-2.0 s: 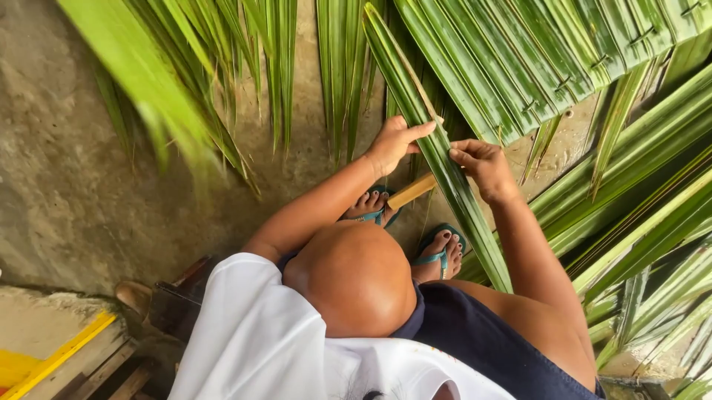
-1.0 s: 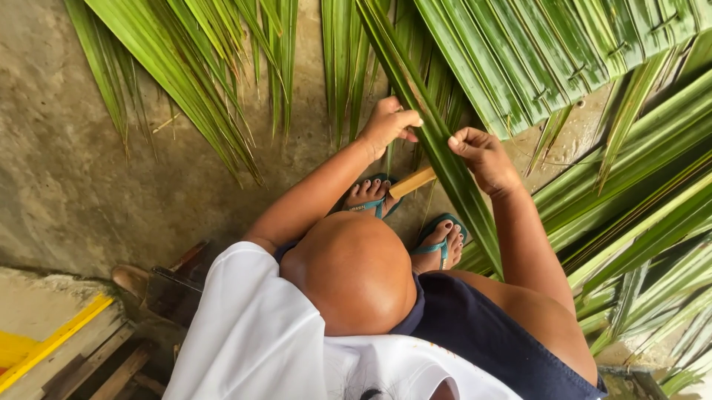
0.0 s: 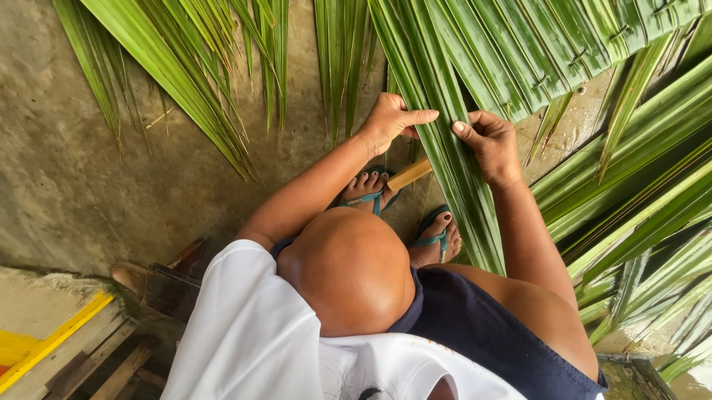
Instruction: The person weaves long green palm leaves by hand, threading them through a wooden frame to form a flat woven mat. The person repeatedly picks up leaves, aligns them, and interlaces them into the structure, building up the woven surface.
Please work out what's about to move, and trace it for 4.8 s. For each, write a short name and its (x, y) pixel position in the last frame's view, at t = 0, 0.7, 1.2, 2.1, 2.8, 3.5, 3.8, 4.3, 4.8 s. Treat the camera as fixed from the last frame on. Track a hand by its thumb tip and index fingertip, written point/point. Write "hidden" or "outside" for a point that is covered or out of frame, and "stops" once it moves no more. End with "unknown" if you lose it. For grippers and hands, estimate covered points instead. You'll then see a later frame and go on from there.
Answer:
pair of long green palm leaves: (444, 131) (439, 129) (456, 127) (475, 133) (470, 130) (477, 137) (479, 133) stops
left hand: (430, 117)/(426, 113) (430, 115)/(426, 112) (440, 100)/(402, 108) (461, 103)/(437, 118) (453, 101)/(432, 110) (467, 128)/(457, 124) (483, 124)/(474, 108) (474, 121)/(466, 113) (476, 100)/(477, 102)
right hand: (447, 124)/(453, 125) (442, 121)/(453, 120) (479, 115)/(480, 130) (494, 149)/(502, 142) (479, 143)/(501, 155) (483, 150)/(493, 147) (495, 148)/(507, 151) (497, 148)/(505, 148) (493, 146)/(510, 156)

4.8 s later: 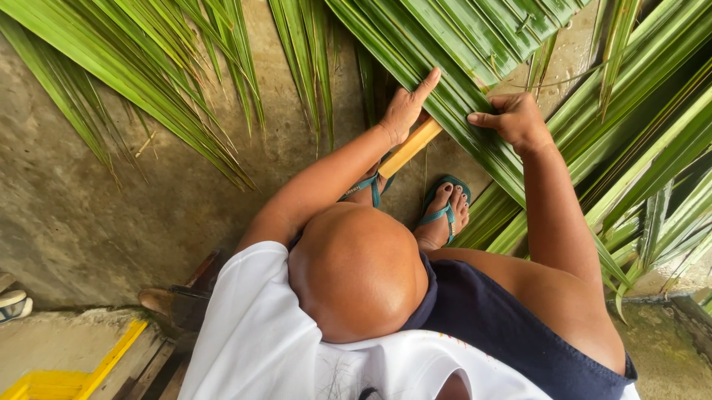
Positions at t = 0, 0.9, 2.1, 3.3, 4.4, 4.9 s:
pair of long green palm leaves: (448, 104) (458, 105) (424, 69) (398, 49) (403, 40) (416, 39)
woven palm mat on a wooden slat: (478, 28) (473, 10) outside outside outside outside
left hand: (438, 75)/(444, 75) (453, 88)/(434, 70) (466, 84)/(444, 80) (468, 60)/(432, 74) (456, 60)/(436, 70) (494, 44)/(458, 63)
right hand: (468, 119)/(486, 126) (489, 121)/(527, 74) (461, 101)/(462, 98) (460, 77)/(464, 74) (449, 111)/(439, 112) (489, 99)/(469, 110)

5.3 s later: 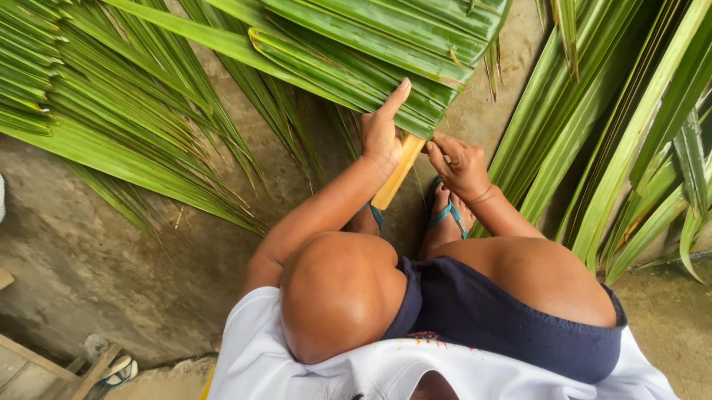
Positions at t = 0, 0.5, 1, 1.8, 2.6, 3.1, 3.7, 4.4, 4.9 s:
pair of long green palm leaves: (356, 84) (359, 84) (360, 88) (356, 77) (357, 73) (360, 71) (362, 75) (358, 64) (349, 59)
woven palm mat on a wooden slat: (400, 29) (399, 29) (398, 23) (399, 23) (397, 22) (397, 21) (400, 24) outside outside
left hand: (420, 79)/(408, 90) (415, 86)/(405, 93) (417, 80)/(403, 88) (423, 81)/(409, 94) (415, 75)/(385, 115) (424, 70)/(396, 104) (424, 78)/(398, 92) (424, 78)/(405, 82) (433, 65)/(413, 60)
right hand: (430, 144)/(430, 140) (436, 141)/(432, 136) (438, 122)/(428, 83) (426, 133)/(417, 141) (432, 135)/(420, 134) (437, 129)/(424, 136) (477, 91)/(477, 70) (434, 51)/(448, 54) (433, 43)/(448, 48)

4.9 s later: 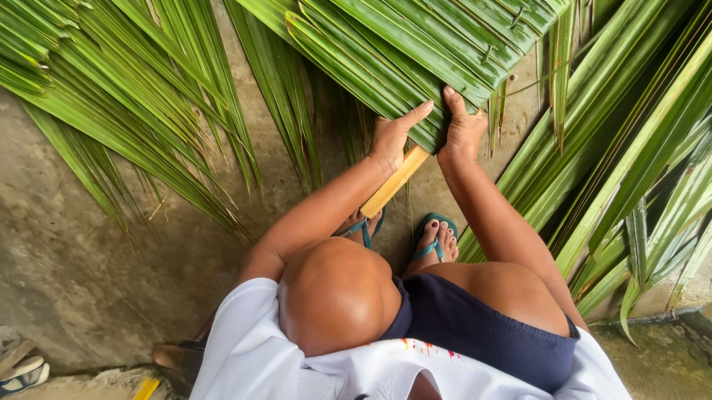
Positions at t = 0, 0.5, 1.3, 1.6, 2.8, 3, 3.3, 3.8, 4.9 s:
pair of long green palm leaves: (369, 84) (372, 88) (372, 89) (368, 88) (367, 74) (373, 72) (382, 74) (385, 77) (377, 77)
woven palm mat on a wooden slat: (439, 40) (434, 46) (432, 49) (426, 54) (435, 49) (436, 51) (441, 52) (440, 56) (433, 55)
left hand: (445, 105)/(426, 98) (443, 109)/(425, 111) (435, 106)/(418, 103) (428, 102)/(414, 98) (431, 88)/(422, 90) (430, 85)/(423, 92) (442, 91)/(433, 105) (446, 91)/(434, 106) (444, 109)/(423, 107)
right hand: (447, 87)/(456, 95) (458, 108)/(471, 91) (445, 101)/(459, 95) (444, 106)/(450, 105) (434, 82)/(464, 102) (442, 88)/(468, 105) (500, 85)/(492, 97) (437, 148)/(434, 150) (443, 148)/(443, 142)

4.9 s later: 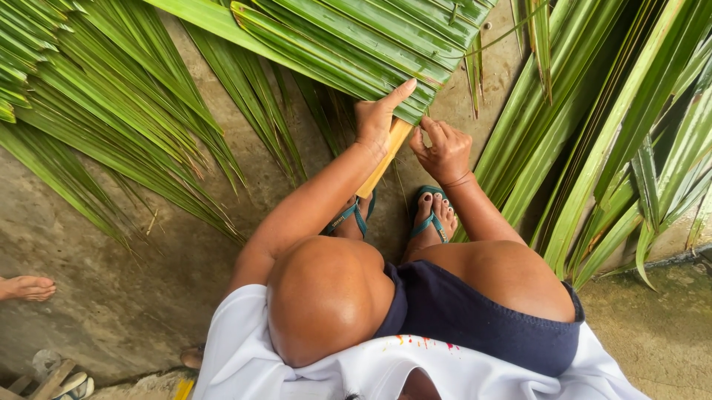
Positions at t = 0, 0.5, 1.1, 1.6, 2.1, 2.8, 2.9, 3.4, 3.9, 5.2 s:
pair of long green palm leaves: (339, 63) (340, 70) (347, 73) (344, 83) (338, 85) (343, 84) stops
left hand: (415, 87)/(395, 87) (415, 95)/(396, 95) (419, 98)/(395, 87) (418, 107)/(395, 94) (415, 104)/(411, 98) (419, 105)/(398, 91) (420, 106)/(398, 91) (424, 98)/(395, 80) (419, 102)/(393, 84) (424, 100)/(401, 90)
right hand: (421, 128)/(420, 122) (449, 113)/(440, 113) (428, 107)/(427, 110) (440, 99)/(444, 90) (432, 78)/(458, 89) (432, 105)/(436, 104) (434, 105)/(437, 104) (431, 108)/(432, 108) (435, 111)/(450, 109) (431, 102)/(434, 102)

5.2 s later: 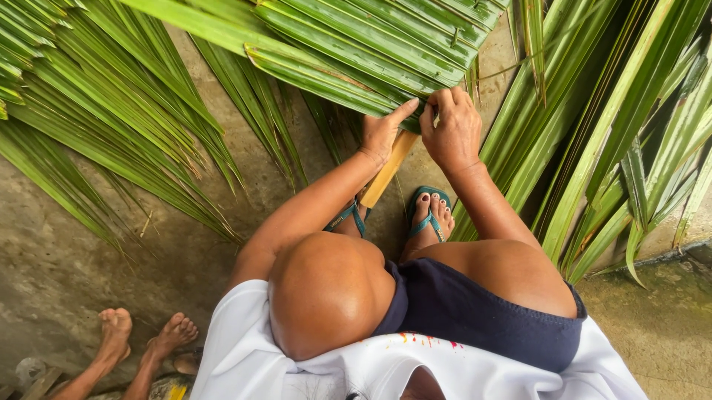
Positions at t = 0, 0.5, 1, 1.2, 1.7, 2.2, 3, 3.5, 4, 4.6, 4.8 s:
left hand: (422, 104)/(398, 94) (426, 110)/(405, 98) (418, 110)/(398, 93) (419, 110)/(396, 91) (421, 109)/(397, 90) (416, 97)/(399, 94) (397, 100)/(385, 105) (400, 100)/(385, 96) (401, 94)/(387, 92) (404, 102)/(386, 89) (407, 107)/(386, 90)
right hand: (430, 107)/(432, 106) (431, 108)/(434, 105) (438, 104)/(434, 100) (424, 94)/(428, 88) (425, 72)/(429, 76) (427, 118)/(432, 110) (427, 104)/(429, 111) (436, 83)/(436, 89) (433, 78)/(432, 88) (419, 84)/(426, 83) (418, 79)/(425, 81)

